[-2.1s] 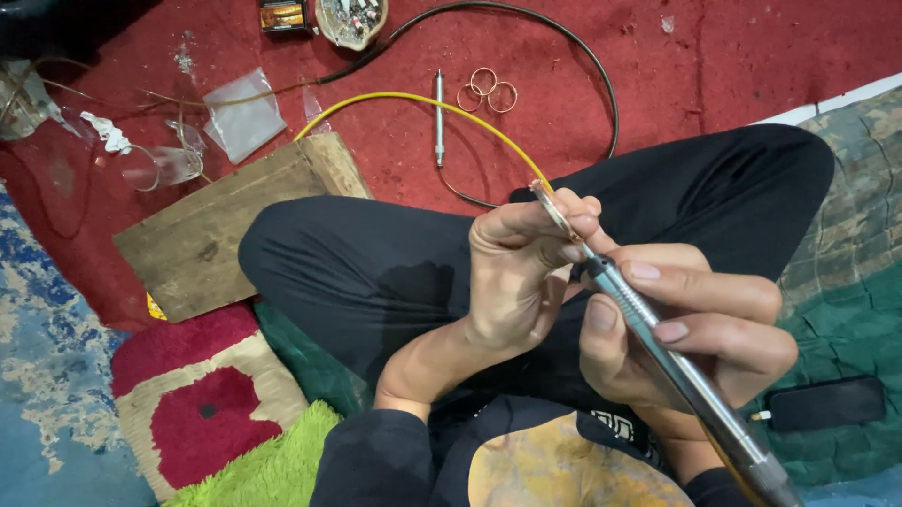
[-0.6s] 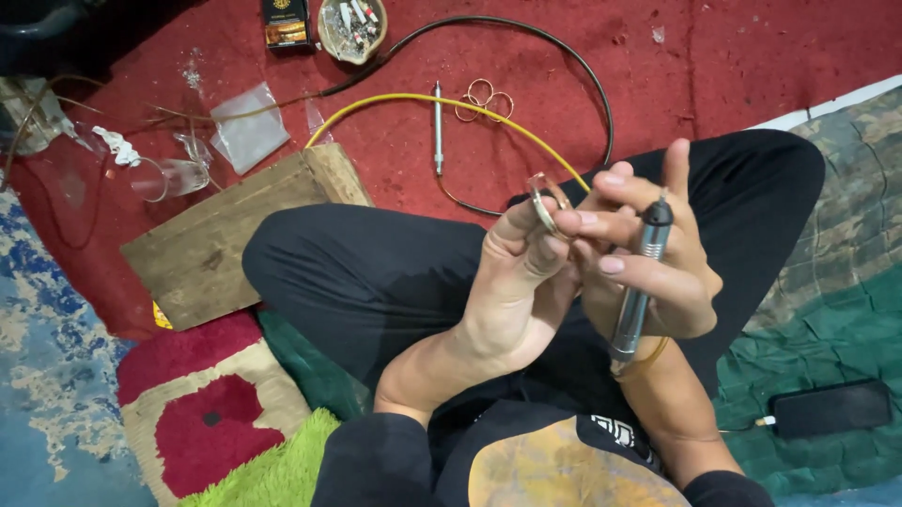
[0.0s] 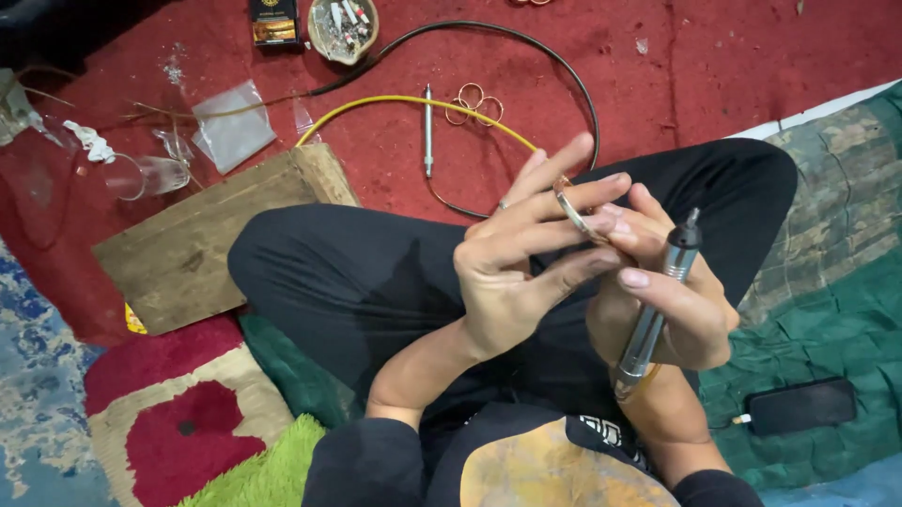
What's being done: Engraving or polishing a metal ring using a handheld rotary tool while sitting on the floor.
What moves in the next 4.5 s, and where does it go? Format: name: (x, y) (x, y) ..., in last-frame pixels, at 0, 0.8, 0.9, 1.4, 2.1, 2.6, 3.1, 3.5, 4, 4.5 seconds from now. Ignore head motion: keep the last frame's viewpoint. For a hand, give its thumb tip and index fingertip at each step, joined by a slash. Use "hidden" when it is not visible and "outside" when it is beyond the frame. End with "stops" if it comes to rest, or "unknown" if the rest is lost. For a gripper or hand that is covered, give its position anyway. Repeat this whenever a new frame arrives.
gold metal bangle ring: (578, 210) (555, 213) (557, 212) (565, 217) (569, 219) (569, 220) (565, 216) stops
silver rotary tool with yellow cable: (658, 303) (773, 239) (776, 240) (716, 379) (702, 379) (693, 379) (693, 373) (676, 370) (675, 364) (677, 362)
left hand: (609, 258)/(614, 225) (598, 245)/(589, 225) (596, 241)/(591, 226) (590, 242)/(596, 231) (601, 246)/(598, 235) (604, 253)/(593, 229) (597, 253)/(587, 227) (595, 251)/(589, 232) stops
right hand: (627, 287)/(628, 275) (779, 231)/(758, 184) (767, 231)/(763, 197) (631, 321)/(728, 343) (616, 319)/(713, 338) (615, 320)/(713, 340) (617, 313)/(709, 332) (601, 309)/(685, 330) stops

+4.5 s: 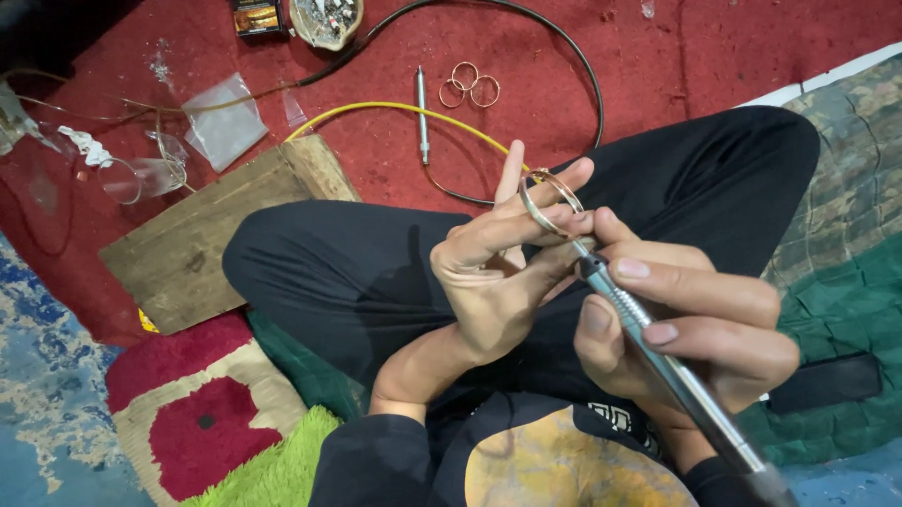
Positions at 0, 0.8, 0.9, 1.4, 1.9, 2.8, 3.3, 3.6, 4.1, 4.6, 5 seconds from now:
gold metal bangle ring: (552, 204) (564, 204) (569, 201) (589, 205) (559, 196) (550, 208) stops
silver rotary tool with yellow cable: (676, 372) (724, 266) (676, 259) (662, 282) (769, 245) (702, 379) (691, 377) (696, 376) (693, 371) (686, 366) (686, 367)
left hand: (584, 243)/(579, 226) (583, 255)/(568, 199) (581, 249)/(568, 189) (616, 247)/(612, 211) (586, 238)/(557, 188) (589, 244)/(588, 219) (584, 242)/(583, 218) (585, 246)/(583, 221) (578, 248)/(581, 226) (576, 244)/(566, 213) (574, 243)/(569, 208)
right hand: (596, 306)/(683, 330) (701, 262)/(734, 213) (634, 244)/(661, 230) (620, 256)/(641, 260) (744, 223)/(797, 167) (636, 321)/(732, 352) (620, 322)/(710, 342) (624, 309)/(718, 338) (625, 311)/(718, 344) (612, 311)/(703, 335) (619, 323)/(711, 348)

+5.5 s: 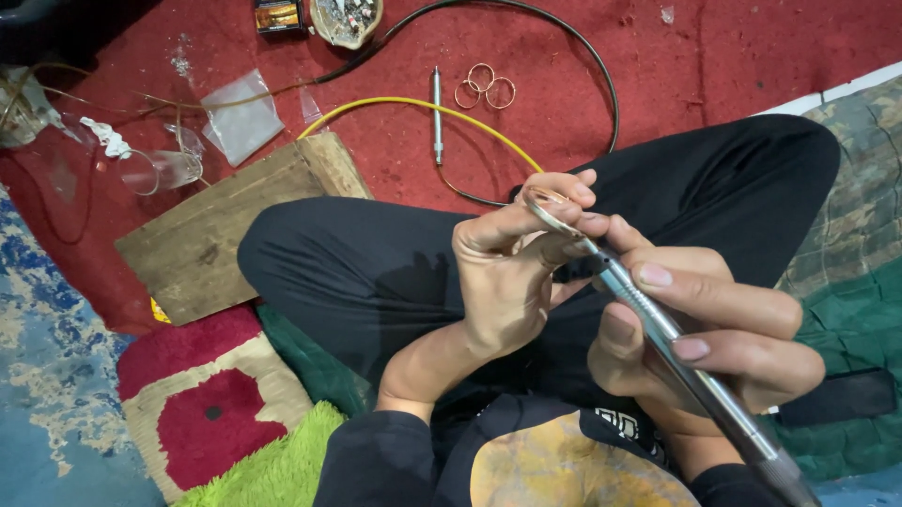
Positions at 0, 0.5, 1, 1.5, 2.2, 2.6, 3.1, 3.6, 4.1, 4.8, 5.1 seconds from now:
gold metal bangle ring: (555, 214) (557, 214) (557, 215) (553, 216) (575, 202) (583, 199) (614, 204) (565, 192) stops
silver rotary tool with yellow cable: (691, 366) (704, 365) (705, 366) (698, 375) (758, 310) (668, 253) (688, 286) (797, 201) (804, 242) (706, 367) (694, 366)
left hand: (585, 237)/(586, 222) (603, 263)/(596, 226) (604, 254)/(595, 230) (587, 246)/(591, 226) (585, 239)/(588, 208) (573, 230)/(584, 201) (631, 254)/(632, 202) (607, 231)/(605, 201) (601, 226)/(606, 213) (588, 234)/(604, 209) (579, 233)/(604, 214)
right hand: (620, 317)/(713, 344) (623, 310)/(718, 340) (628, 312)/(722, 337) (618, 314)/(715, 345) (723, 282)/(710, 247) (611, 255)/(632, 257) (633, 270)/(644, 279) (792, 185)/(834, 123) (842, 263)/(788, 205) (614, 298)/(699, 312) (604, 300)/(688, 309)

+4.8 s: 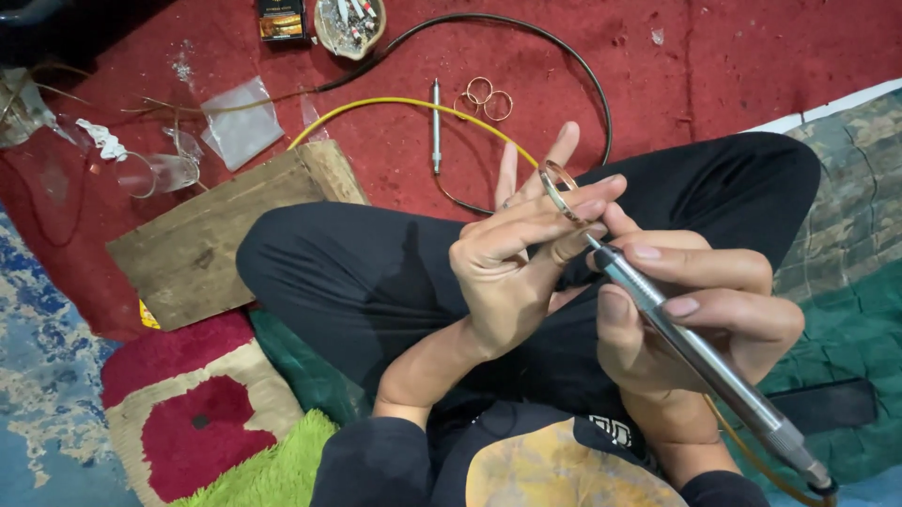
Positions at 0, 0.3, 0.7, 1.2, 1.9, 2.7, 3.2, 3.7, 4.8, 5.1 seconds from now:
gold metal bangle ring: (565, 193) (564, 193) (566, 195) (567, 197) (564, 197) (565, 192) (565, 190) (578, 200) (594, 207) (578, 206)
silver rotary tool with yellow cable: (705, 359) (694, 358) (695, 359) (711, 355) (726, 347) (692, 348) (688, 346) (756, 313) (668, 289) (719, 263)
left hand: (590, 234)/(606, 210) (581, 233)/(606, 215) (584, 236)/(606, 215) (589, 238)/(605, 219) (591, 237)/(605, 208) (587, 227)/(601, 204) (586, 226)/(603, 207) (600, 239)/(605, 215) (614, 252)/(629, 206) (606, 245)/(609, 221)
right hand: (616, 294)/(696, 307) (606, 297)/(687, 304) (608, 297)/(688, 304) (623, 292)/(693, 305) (642, 284)/(715, 297) (608, 275)/(679, 290) (604, 279)/(671, 292) (717, 252)/(777, 272) (638, 251)/(646, 259) (683, 231)/(738, 209)

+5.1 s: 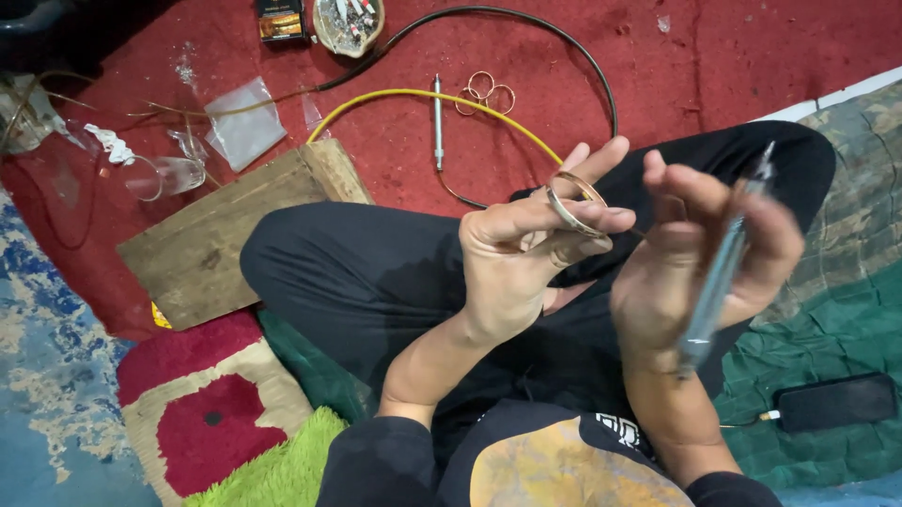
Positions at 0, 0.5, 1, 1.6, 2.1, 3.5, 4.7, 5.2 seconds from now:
gold metal bangle ring: (576, 204) (580, 201) (584, 211) (575, 206) (548, 230) (507, 292) (545, 301) (545, 299)
silver rotary tool with yellow cable: (724, 261) (769, 392) (695, 378) (719, 383) (627, 304) (762, 331) (702, 470) (699, 462)
left hand: (606, 244)/(608, 220) (609, 242)/(604, 218) (585, 245)/(601, 219) (586, 247)/(589, 206) (553, 255)/(554, 210) (552, 315)/(523, 286) (582, 334)/(581, 313) (583, 327)/(577, 312)
right hand: (686, 228)/(744, 205) (731, 385)/(738, 312) (653, 362)/(660, 297) (681, 373)/(691, 301) (582, 258)/(596, 268) (715, 329)/(731, 267) (595, 388)/(702, 431) (591, 378)/(697, 420)

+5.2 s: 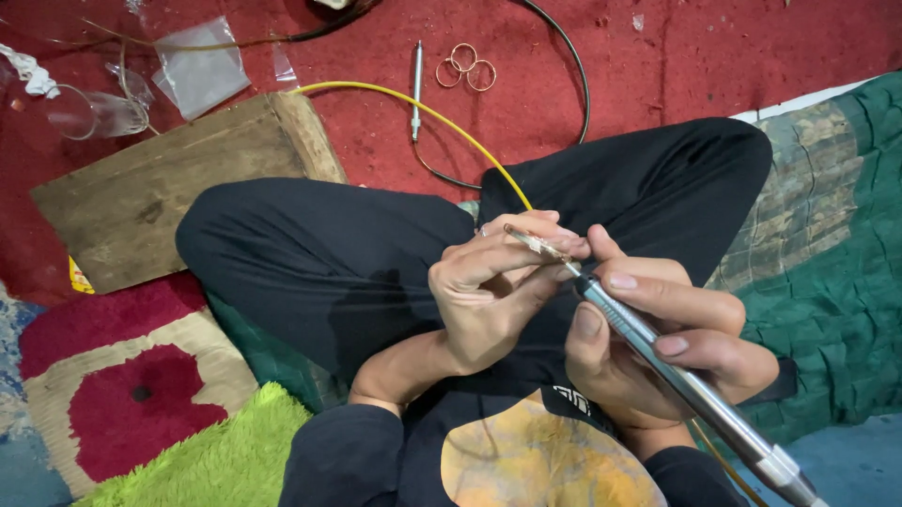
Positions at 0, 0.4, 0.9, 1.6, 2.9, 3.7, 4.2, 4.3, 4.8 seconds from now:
gold metal bangle ring: (537, 244) (536, 241) (531, 240) (531, 238) (540, 220) (548, 216) stops
silver rotary tool with yellow cable: (688, 383) (685, 379) (674, 373) (674, 373) (662, 370) (656, 366) stops
right hand: (585, 312)/(687, 345) (585, 309)/(685, 339) (579, 303)/(676, 337) (577, 302)/(673, 336) (579, 300)/(680, 328) (576, 301)/(674, 326) (578, 302)/(673, 329) stops

